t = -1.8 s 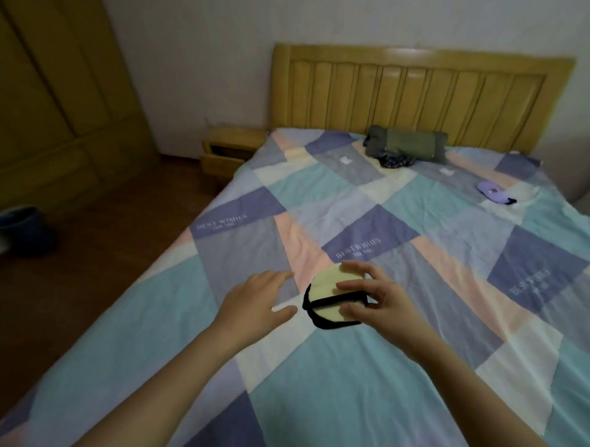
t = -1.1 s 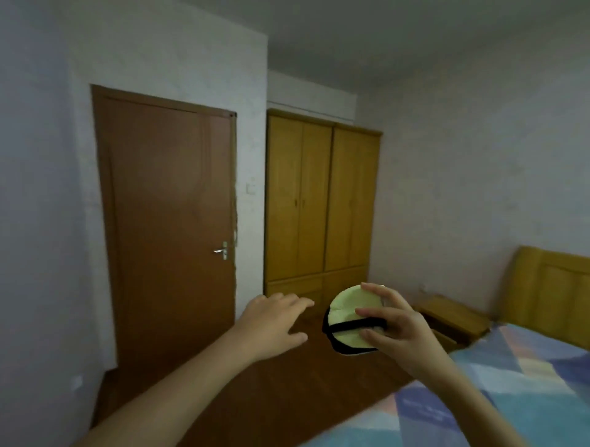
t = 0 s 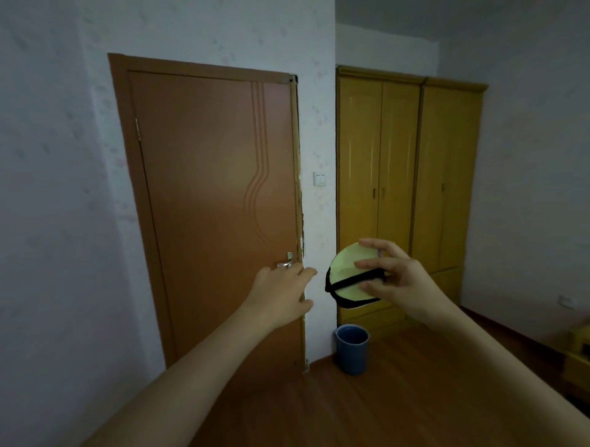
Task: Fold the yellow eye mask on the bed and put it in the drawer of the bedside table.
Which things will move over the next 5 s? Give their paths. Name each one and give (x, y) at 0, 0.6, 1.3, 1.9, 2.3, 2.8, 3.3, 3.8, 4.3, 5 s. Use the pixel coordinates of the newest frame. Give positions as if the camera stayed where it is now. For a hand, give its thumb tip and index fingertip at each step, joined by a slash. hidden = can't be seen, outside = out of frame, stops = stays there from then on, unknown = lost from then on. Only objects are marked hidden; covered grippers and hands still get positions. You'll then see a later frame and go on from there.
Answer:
yellow eye mask with black strap: (355, 275) (401, 234) (492, 215) (577, 228) outside outside outside outside outside outside
left hand: (316, 294)/(318, 261) (395, 257)/(401, 242) (499, 238)/(504, 227) (575, 253)/(579, 247) outside outside outside (587, 365)/(589, 367) outside outside
right hand: (362, 285)/(353, 265) (419, 251)/(417, 241) (513, 234)/(512, 227) outside outside outside outside outside outside outside

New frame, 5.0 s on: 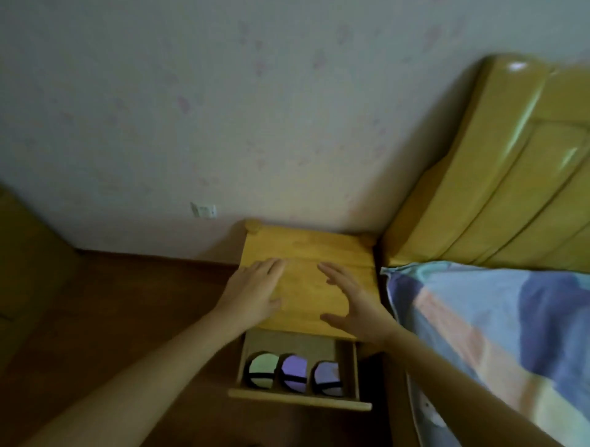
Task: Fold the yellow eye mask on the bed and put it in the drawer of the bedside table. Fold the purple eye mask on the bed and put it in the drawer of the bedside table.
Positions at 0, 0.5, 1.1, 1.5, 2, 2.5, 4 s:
left hand: (290, 294)/(293, 252) (419, 224)/(491, 81) unknown
right hand: (322, 321)/(317, 264) (532, 312)/outside unknown

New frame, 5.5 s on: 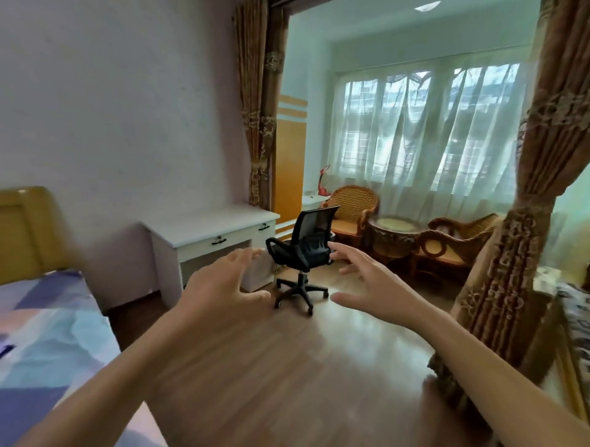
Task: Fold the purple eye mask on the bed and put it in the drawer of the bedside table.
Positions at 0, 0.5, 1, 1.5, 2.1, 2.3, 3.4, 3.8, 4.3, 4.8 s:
left hand: (273, 291)/(266, 243) (247, 244)/(234, 221) (168, 246)/(154, 232) (106, 235)/(92, 226) (9, 280)/outside outside outside outside outside outside
right hand: (327, 295)/(328, 239) (291, 234)/(281, 211) (197, 234)/(184, 222) (132, 221)/(119, 213) (30, 261)/(9, 261) (12, 275)/outside outside outside outside outside

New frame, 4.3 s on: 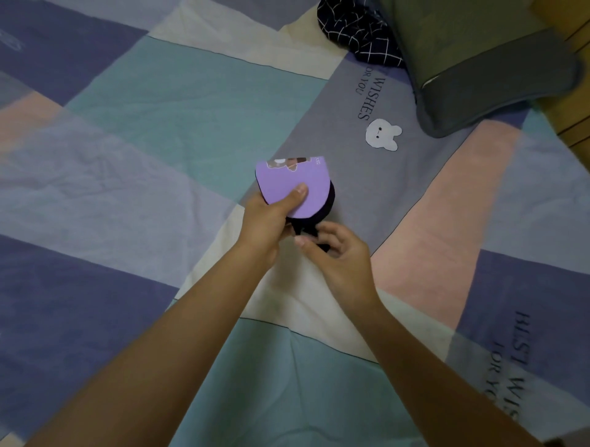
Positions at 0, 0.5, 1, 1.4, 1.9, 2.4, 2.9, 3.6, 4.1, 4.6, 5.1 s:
purple eye mask with cartoon print: (294, 187) (256, 176) (262, 174) (274, 195) (309, 208) (316, 224) (295, 229) (288, 211) hidden hidden hidden
left hand: (305, 188)/(298, 179) (272, 183)/(252, 169) (277, 180)/(257, 165) (289, 201)/(272, 182) (319, 216)/(313, 195) (320, 230)/(322, 213) (300, 237)/(293, 213) (256, 206)/(242, 147) unknown
right hand: (295, 242)/(312, 222) (333, 222)/(341, 261) (307, 255)/(300, 258) (351, 221)/(353, 195) (325, 225)/(337, 194) (316, 246)/(321, 223) (331, 236)/(347, 200) (278, 253)/(258, 185) unknown

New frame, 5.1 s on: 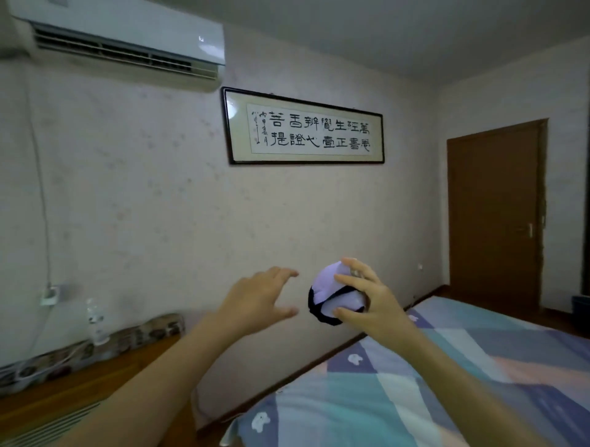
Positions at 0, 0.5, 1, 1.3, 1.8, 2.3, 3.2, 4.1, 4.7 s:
purple eye mask with cartoon print: (337, 293) (245, 252) (190, 236) (193, 226) (196, 219) (252, 220) (345, 207) (403, 197) (459, 192)
left hand: (300, 305)/(298, 266) (226, 266)/(226, 246) (172, 242)/(173, 227) (179, 236)/(179, 224) (186, 226)/(187, 216) (243, 225)/(245, 217) (340, 211)/(342, 207) (400, 199)/(402, 195) (456, 195)/(460, 192)
right hand: (334, 310)/(333, 279) (244, 262)/(242, 243) (188, 245)/(188, 231) (192, 233)/(192, 222) (195, 225)/(196, 216) (251, 226)/(252, 217) (344, 212)/(344, 205) (402, 201)/(402, 196) (458, 196)/(459, 190)

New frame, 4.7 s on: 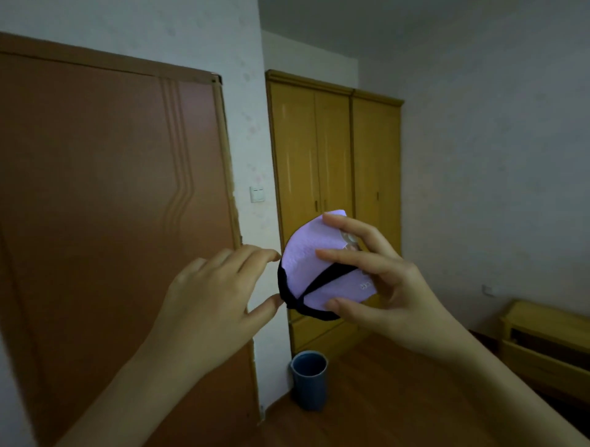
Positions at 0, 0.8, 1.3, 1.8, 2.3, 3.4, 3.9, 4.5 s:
purple eye mask with cartoon print: (324, 267) (511, 213) (579, 217) (572, 239) (562, 299) (566, 362) (564, 360) (564, 344)
left hand: (278, 297)/(270, 265) (473, 216)/(474, 207) (543, 222)/(542, 216) (551, 251)/(551, 244) (557, 299)/(555, 301) (560, 363)/(562, 364) (561, 365)/(559, 361) (553, 352)/(553, 346)
right hand: (325, 301)/(312, 254) (504, 221)/(504, 204) (575, 223)/(575, 209) (570, 242)/(569, 234) (561, 304)/(557, 296) (567, 365)/(574, 364) (568, 370)/(571, 369) (569, 364)/(569, 351)

